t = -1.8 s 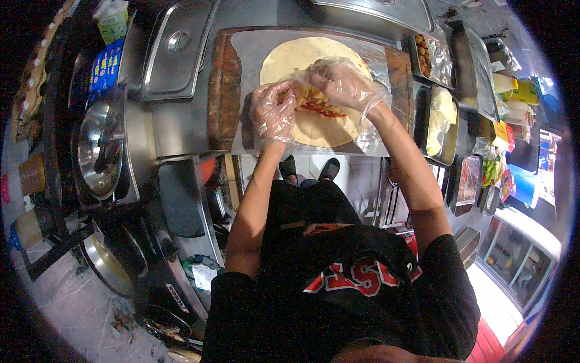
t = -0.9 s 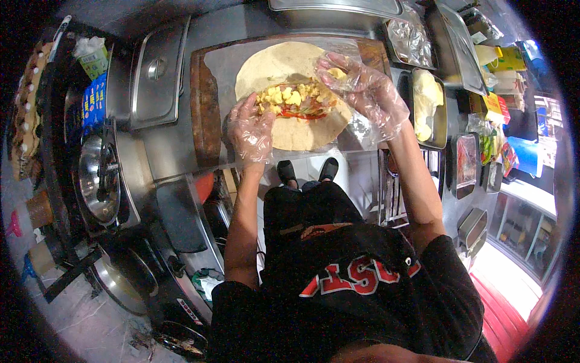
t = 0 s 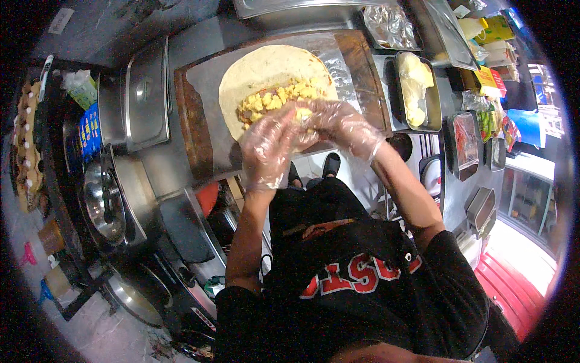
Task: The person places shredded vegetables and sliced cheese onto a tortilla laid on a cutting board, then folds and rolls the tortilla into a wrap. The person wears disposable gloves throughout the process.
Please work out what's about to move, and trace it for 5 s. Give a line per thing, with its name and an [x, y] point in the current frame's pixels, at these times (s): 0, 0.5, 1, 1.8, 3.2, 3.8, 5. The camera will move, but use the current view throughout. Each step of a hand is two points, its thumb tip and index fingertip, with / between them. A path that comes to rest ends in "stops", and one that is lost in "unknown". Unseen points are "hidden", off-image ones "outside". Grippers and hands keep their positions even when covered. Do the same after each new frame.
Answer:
yellow chunk and vegetable filling: [276, 100] [276, 100] [285, 103] [285, 103] [300, 100] [297, 99] [276, 104]
left hand: [287, 130]/[285, 113] [299, 154]/[304, 135] [264, 100]/[264, 89] [268, 92]/[268, 86] [288, 92]/[286, 84] [281, 96]/[285, 81] [248, 138]/[239, 132]
right hand: [306, 120]/[295, 111] [308, 143]/[303, 141] [304, 91]/[303, 98] [294, 91]/[295, 79] [319, 85]/[317, 77] [320, 84]/[315, 84] [329, 95]/[329, 85]

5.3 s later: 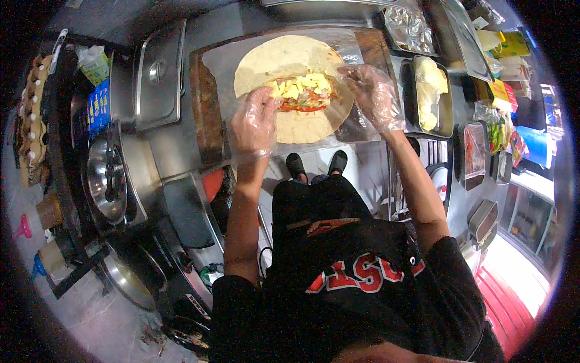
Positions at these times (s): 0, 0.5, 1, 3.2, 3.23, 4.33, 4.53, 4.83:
left hand: [274, 104]/[269, 93] [276, 97]/[273, 89] [262, 126]/[261, 118] [287, 119]/[282, 81] [287, 118]/[280, 78] [271, 92]/[267, 67] [279, 88]/[281, 75] [257, 80]/[270, 73]
right hand: [346, 81]/[346, 71] [357, 84]/[354, 74] [362, 115]/[354, 114] [316, 110]/[306, 80] [318, 109]/[310, 75] [314, 99]/[307, 62] [303, 95]/[292, 74] [324, 69]/[305, 62]

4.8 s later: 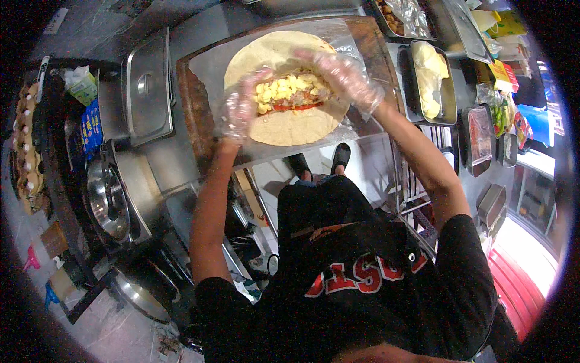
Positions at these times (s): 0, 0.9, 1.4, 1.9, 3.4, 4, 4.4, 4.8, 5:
large flour tortilla: [286, 88] [286, 88] [286, 88] [286, 88] [286, 88] [286, 88] [288, 83] [286, 78] [287, 73]
left hand: [248, 82]/[261, 73] [239, 86]/[262, 71] [230, 84]/[258, 70] [293, 115]/[275, 65] [230, 100]/[246, 75] [284, 137]/[280, 123] [292, 135]/[293, 118] [274, 125]/[273, 110] [284, 109]/[281, 95]
right hand: [317, 64]/[296, 57] [324, 68]/[311, 56] [333, 57]/[313, 51] [310, 111]/[300, 54] [313, 56]/[308, 49] [343, 122]/[334, 124] [336, 119]/[343, 103] [327, 115]/[323, 98] [317, 102]/[311, 80]

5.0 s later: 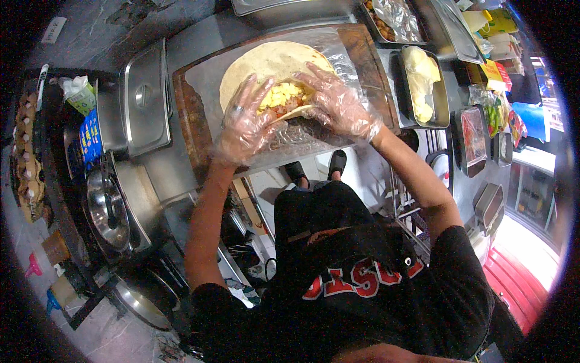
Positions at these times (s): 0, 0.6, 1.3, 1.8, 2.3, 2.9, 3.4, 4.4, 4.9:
large flour tortilla: [279, 83] [282, 79] [274, 79] [274, 77] [276, 79] [276, 77] [273, 77] stops
yellow chunk and vegetable filling: [283, 97] [294, 84] hidden hidden hidden hidden hidden hidden hidden
left hand: [277, 119]/[274, 105] [274, 102]/[277, 86] [263, 73]/[264, 72] [251, 78]/[247, 66] [281, 100]/[270, 71] [285, 108]/[268, 76] [248, 115]/[241, 85] [241, 93]/[244, 101] [246, 97]/[236, 97]
right hand: [310, 111]/[303, 89] [300, 128]/[284, 98] [285, 105]/[273, 66] [286, 99]/[278, 70] [286, 102]/[282, 71] [284, 107]/[268, 65] [282, 104]/[258, 75] [286, 102]/[263, 73] [285, 101]/[263, 73]

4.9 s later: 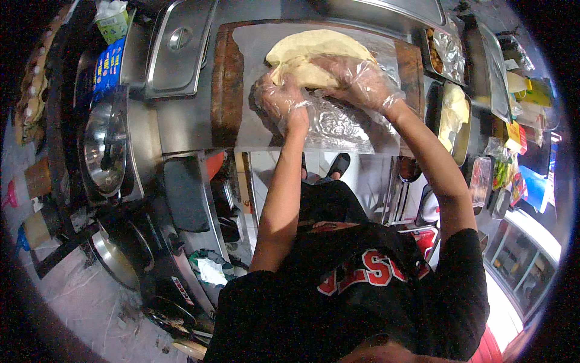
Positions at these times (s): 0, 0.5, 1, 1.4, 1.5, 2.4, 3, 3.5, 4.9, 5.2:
large flour tortilla: [316, 63] [318, 62] [321, 62] [321, 63] [320, 62] [324, 62] [324, 62] [334, 63] [329, 62] [328, 60]
left hand: [288, 74]/[277, 71] [287, 72]/[273, 67] [288, 75]/[280, 63] [289, 72]/[287, 61] [275, 71]/[280, 57] [305, 70]/[302, 49] [333, 90]/[324, 62] stops
right hand: [326, 91]/[314, 57] [326, 90]/[307, 62] [326, 91]/[307, 62] [324, 93]/[309, 63] [324, 93]/[308, 63] [323, 93]/[313, 57] [343, 81]/[346, 44] [375, 81]/[370, 92] [366, 78]/[372, 72] [362, 85]/[366, 67]

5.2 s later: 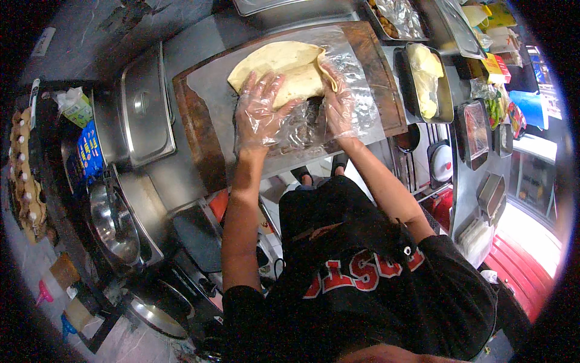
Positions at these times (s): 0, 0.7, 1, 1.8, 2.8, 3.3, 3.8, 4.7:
large flour tortilla: [282, 74] [278, 75] [278, 76] [278, 77] [279, 68] [275, 71] [275, 65] [264, 69]
left hand: [296, 101]/[281, 78] [296, 103]/[282, 78] [264, 95]/[254, 74] [295, 117]/[269, 79] [282, 86]/[265, 72] [278, 91]/[259, 56] [277, 87]/[257, 57] [235, 62]/[226, 55]
right hand: [323, 84]/[321, 65] [298, 101]/[295, 71] [301, 108]/[287, 75] [302, 104]/[285, 75] [292, 85]/[278, 53] [291, 85]/[280, 59] [291, 79]/[275, 54] [289, 80]/[276, 51]

